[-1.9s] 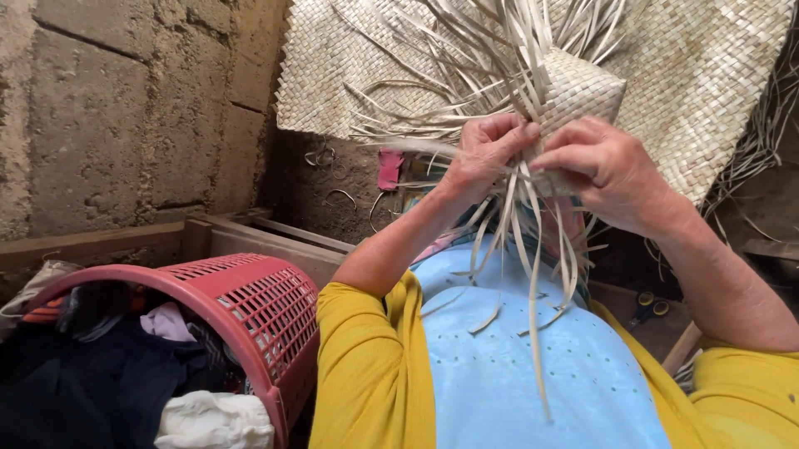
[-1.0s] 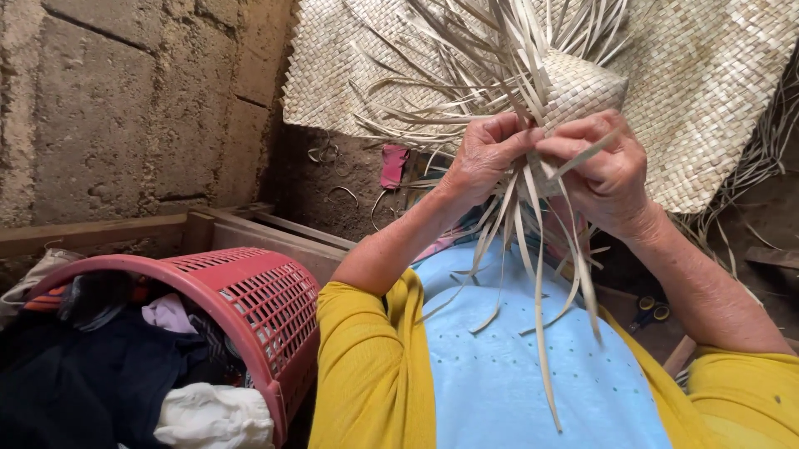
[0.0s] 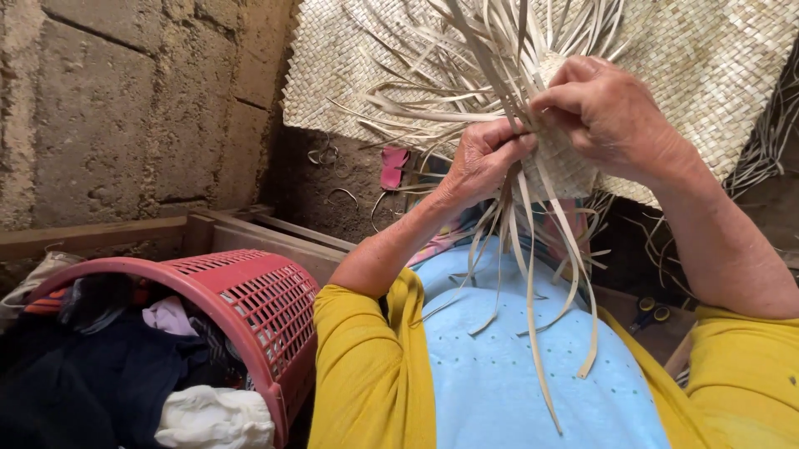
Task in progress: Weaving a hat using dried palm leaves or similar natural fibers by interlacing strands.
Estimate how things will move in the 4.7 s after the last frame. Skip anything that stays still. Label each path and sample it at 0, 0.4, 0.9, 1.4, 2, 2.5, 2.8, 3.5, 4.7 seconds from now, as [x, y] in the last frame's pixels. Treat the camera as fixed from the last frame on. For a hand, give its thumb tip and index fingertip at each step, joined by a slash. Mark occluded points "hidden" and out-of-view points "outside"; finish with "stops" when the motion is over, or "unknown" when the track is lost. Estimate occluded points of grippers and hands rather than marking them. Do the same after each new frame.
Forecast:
partly woven palm-leaf hat: [556, 106] [554, 108] [597, 95] [609, 58] [570, 46] [561, 46] [567, 38] [573, 46] [568, 52]
left hand: [534, 140]/[542, 139] [538, 138]/[547, 130] [574, 121]/[575, 126] [567, 101]/[562, 100] [551, 80]/[543, 76] [542, 84]/[535, 71] [539, 76]/[538, 82] [525, 88]/[526, 56] [531, 109]/[530, 109]
right hand: [547, 117]/[539, 109] [522, 100]/[532, 96] [567, 176]/[570, 172] [555, 159]/[538, 158] [558, 108]/[551, 74] [543, 85]/[557, 84] [535, 109]/[532, 113] [555, 123]/[560, 123] [553, 126]/[559, 124]

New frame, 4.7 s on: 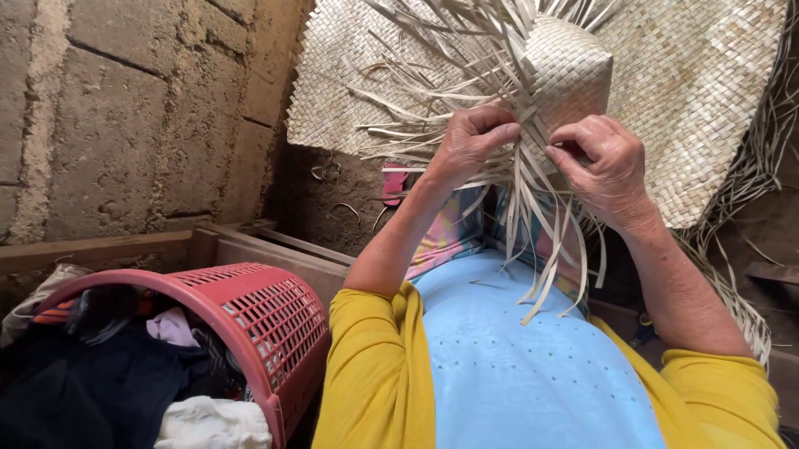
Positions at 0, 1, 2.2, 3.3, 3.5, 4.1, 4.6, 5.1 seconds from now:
partly woven palm-leaf hat: [557, 75] [554, 65] [551, 69] [528, 71] [544, 74] [578, 94] [564, 82] [549, 101]
left hand: [523, 127]/[522, 127] [522, 123]/[530, 113] [525, 130]/[530, 123] [502, 120]/[509, 105] [520, 120]/[515, 140] [549, 126]/[557, 129] [539, 125]/[548, 123] [532, 137]/[537, 140]
right hand: [544, 143]/[550, 141] [519, 108]/[518, 103] [525, 127]/[527, 118] [526, 127]/[530, 124] [540, 163]/[536, 151] [577, 144]/[589, 105] [538, 154]/[538, 133] [514, 86]/[531, 76]

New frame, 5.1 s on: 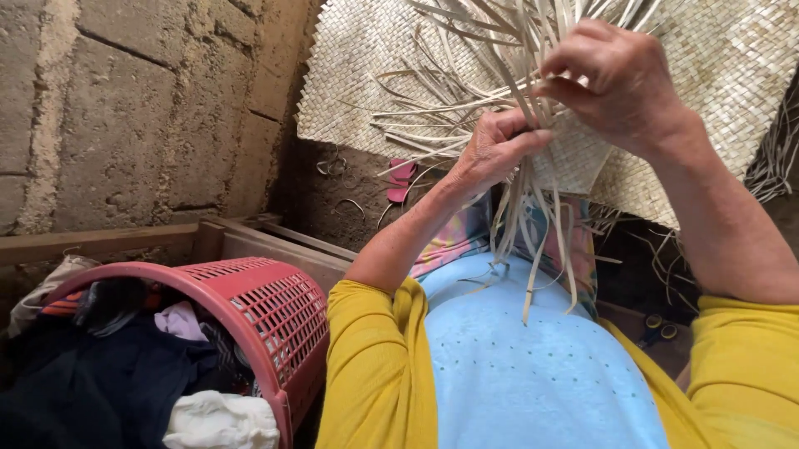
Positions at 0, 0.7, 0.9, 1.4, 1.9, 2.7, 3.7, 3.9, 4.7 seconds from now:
partly woven palm-leaf hat: [568, 100] [572, 89] [573, 85] [577, 85] [575, 93] [592, 95] [596, 85] [600, 95] [593, 94]
left hand: [549, 136]/[554, 139] [543, 125]/[549, 115] [541, 127]/[550, 117] [551, 128]/[557, 123] [557, 139]/[553, 144] [561, 127]/[564, 129] [496, 156]/[521, 133] [482, 145]/[489, 130] [495, 158]/[504, 152]
right hand: [533, 84]/[550, 73] [557, 115]/[570, 101] [564, 116]/[557, 108] [571, 111]/[564, 109] [575, 72]/[566, 74] [574, 204]/[554, 184] [516, 176]/[596, 107] [571, 161]/[622, 100] [550, 183]/[593, 159]

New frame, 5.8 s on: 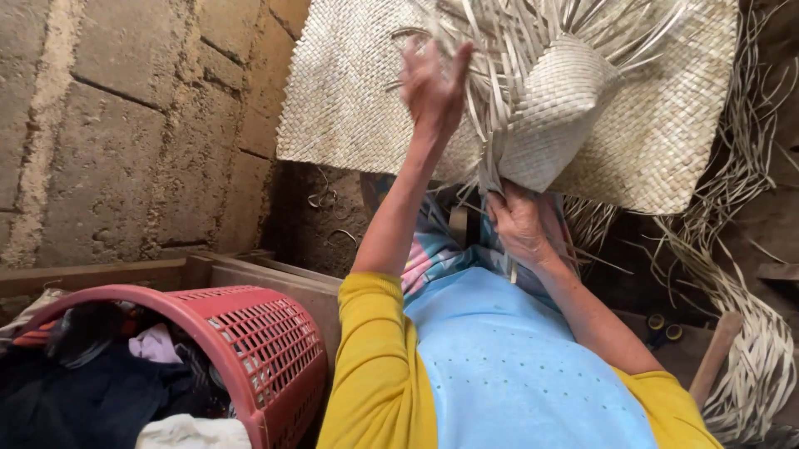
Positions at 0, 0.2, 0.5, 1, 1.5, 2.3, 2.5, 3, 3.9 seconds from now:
partly woven palm-leaf hat: [547, 106] [551, 102] [543, 104] [547, 85] [543, 82] [534, 73] [530, 79] [534, 82] [535, 71]
left hand: [466, 51]/[451, 57] [443, 112]/[446, 114] [510, 123]/[508, 132] [522, 121]/[512, 122] [522, 117]/[515, 116] [505, 118]/[501, 116] [501, 110]/[490, 130] [499, 126]/[488, 139] [506, 142]/[511, 131]
right hand: [489, 193]/[484, 199] [493, 185]/[484, 199] [491, 181]/[486, 207] [489, 178]/[504, 194] [514, 195]/[526, 177] [493, 121]/[492, 123] [446, 203]/[437, 193] [544, 70]/[546, 74] [499, 118]/[500, 117]

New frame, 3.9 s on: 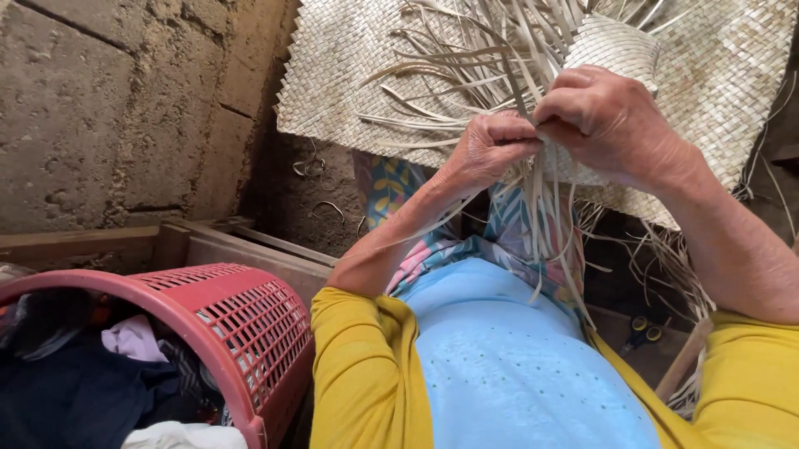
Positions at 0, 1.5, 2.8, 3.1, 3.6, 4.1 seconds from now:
partly woven palm-leaf hat: [592, 72] [592, 80] [586, 81] [588, 78] [582, 74] [582, 85]
left hand: [543, 147]/[550, 135] [547, 141]/[551, 132] [544, 124]/[542, 142] [546, 128]/[548, 134] [546, 129]/[550, 130] [551, 140]/[546, 141]
right hand: [541, 120]/[543, 119] [553, 166]/[552, 146] [576, 177]/[558, 169] [559, 147]/[555, 126] [555, 136]/[553, 127] [521, 69]/[532, 81]

